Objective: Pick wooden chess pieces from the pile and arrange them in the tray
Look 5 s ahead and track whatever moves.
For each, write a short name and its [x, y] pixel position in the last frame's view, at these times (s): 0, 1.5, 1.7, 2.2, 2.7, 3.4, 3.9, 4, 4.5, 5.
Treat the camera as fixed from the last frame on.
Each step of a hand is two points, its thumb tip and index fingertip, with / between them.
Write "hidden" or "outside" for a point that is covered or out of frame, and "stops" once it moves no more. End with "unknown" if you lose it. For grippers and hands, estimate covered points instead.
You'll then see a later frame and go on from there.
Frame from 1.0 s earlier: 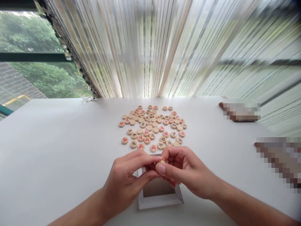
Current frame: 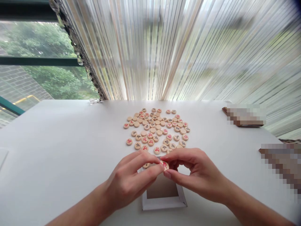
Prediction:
round wooden chess piece with red character: [164, 166] [146, 164] stops
left hand: [155, 170]/[167, 171] [141, 141]/[144, 140] [140, 141]/[144, 140] [140, 142]/[144, 140] [137, 138]/[141, 136] [128, 130]/[130, 129] [130, 131]/[132, 132] [130, 131]/[131, 132] [125, 129]/[128, 129] [125, 130]/[129, 131]
right hand: [164, 173]/[160, 166] [148, 167]/[147, 166] [147, 166]/[147, 166] [147, 167]/[145, 165] [153, 165]/[152, 161] [179, 133]/[178, 136] [176, 135]/[176, 140] [176, 134]/[176, 140] [167, 118]/[167, 121] [150, 109]/[151, 106]

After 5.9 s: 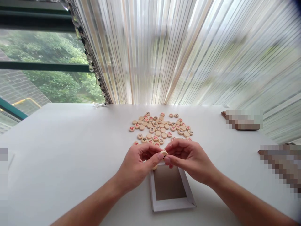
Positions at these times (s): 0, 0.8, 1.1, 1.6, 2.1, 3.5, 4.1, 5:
round wooden chess piece with black character: [164, 154] [168, 160] [169, 161] [169, 158] [171, 161] [172, 161] [172, 159] [173, 166]
left hand: [167, 155]/[167, 156] [171, 159]/[170, 160] [175, 167]/[173, 161] [173, 160]/[171, 151] [171, 168]/[174, 156] [173, 164]/[176, 163] [175, 165]/[178, 152] [172, 171]/[185, 158]
right hand: [164, 164]/[164, 152] [170, 171]/[170, 156] [170, 171]/[172, 160] [170, 166]/[167, 152] [171, 173]/[172, 159] [169, 171]/[167, 159] [172, 158]/[165, 151] [173, 170]/[166, 166]

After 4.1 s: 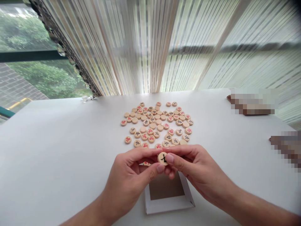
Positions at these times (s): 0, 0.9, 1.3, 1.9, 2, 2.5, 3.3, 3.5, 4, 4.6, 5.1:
round wooden chess piece with black character: [163, 159] [165, 167] [165, 165] [163, 159] [164, 159] [164, 160] [167, 166] [165, 166] [166, 167] [166, 167] [165, 162]
left hand: [166, 166]/[170, 151] [164, 173]/[179, 158] [163, 170]/[173, 157] [160, 166]/[166, 151] [160, 166]/[165, 152] [161, 167]/[164, 155] [165, 172]/[170, 160] [166, 174]/[173, 163] [166, 173]/[169, 161] [165, 173]/[170, 162] [155, 164]/[164, 166]
right hand: [163, 158]/[155, 149] [162, 176]/[156, 168] [164, 168]/[153, 160] [164, 171]/[162, 152] [164, 170]/[163, 152] [164, 173]/[162, 156] [159, 182]/[164, 171] [160, 175]/[169, 176] [163, 180]/[165, 173] [163, 177]/[164, 174] [165, 170]/[160, 162]

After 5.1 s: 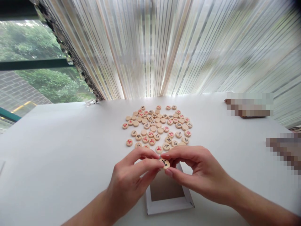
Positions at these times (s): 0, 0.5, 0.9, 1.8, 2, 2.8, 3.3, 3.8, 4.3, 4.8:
round wooden chess piece with black character: [165, 163] [160, 166] [156, 163] [155, 164] [155, 164] [155, 164] [155, 164] [155, 164] [155, 164] hidden
round wooden chess piece with black character: [174, 107] [174, 107] [174, 107] [174, 107] [174, 107] [174, 107] [174, 107] [174, 108] [162, 151] [162, 165]
left hand: [156, 165]/[164, 167] [141, 145]/[146, 143] [143, 147]/[148, 146] [141, 145]/[146, 144] [139, 141]/[142, 141] [130, 135]/[134, 135] [133, 137]/[136, 139] [133, 138]/[137, 140] [146, 147]/[150, 149] [161, 163]/[164, 160]
right hand: [165, 170]/[160, 163] [164, 169]/[162, 167] [160, 165]/[156, 166] [164, 163]/[162, 164] [170, 153]/[170, 156] [174, 135]/[174, 141] [179, 108]/[180, 106] [173, 106]/[174, 103] [160, 156]/[161, 147] [164, 171]/[159, 161]

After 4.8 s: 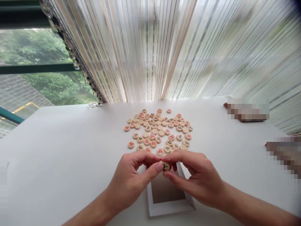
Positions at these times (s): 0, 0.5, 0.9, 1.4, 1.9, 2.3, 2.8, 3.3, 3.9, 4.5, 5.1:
round wooden chess piece with black character: [165, 166] [168, 164] [170, 166] [168, 162] [169, 165] [173, 172] [171, 169] [174, 172] [172, 172] [169, 163] [168, 167]
left hand: [163, 165]/[166, 162] [165, 166]/[169, 163] [166, 170]/[171, 166] [166, 167]/[170, 154] [168, 175]/[171, 158] [169, 179]/[174, 169] [169, 178]/[173, 165] [170, 180]/[180, 168] [173, 180]/[179, 167] [167, 170]/[171, 156] [170, 177]/[167, 163]
right hand: [166, 173]/[162, 163] [168, 169]/[164, 166] [167, 170]/[165, 169] [170, 164]/[167, 162] [168, 181]/[165, 163] [167, 192]/[171, 170] [172, 173]/[172, 169] [169, 187]/[175, 175] [170, 184]/[175, 176] [170, 174]/[168, 161] [172, 175]/[165, 163]

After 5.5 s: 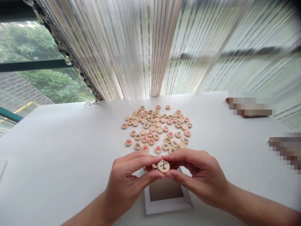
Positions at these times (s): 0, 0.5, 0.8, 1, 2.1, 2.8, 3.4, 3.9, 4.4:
left hand: [165, 175]/[167, 160] [160, 169]/[165, 156] [163, 174]/[168, 158] [164, 175]/[170, 162] [162, 175]/[171, 165] [163, 176]/[171, 166] [164, 177]/[171, 164] [160, 170]/[163, 167] [155, 169]/[166, 168]
right hand: [166, 173]/[162, 162] [165, 172]/[164, 166] [163, 179]/[162, 164] [164, 186]/[164, 166] [163, 186]/[168, 171] [166, 178]/[169, 172] [169, 170]/[168, 171] [168, 173]/[161, 167] [168, 175]/[165, 168]

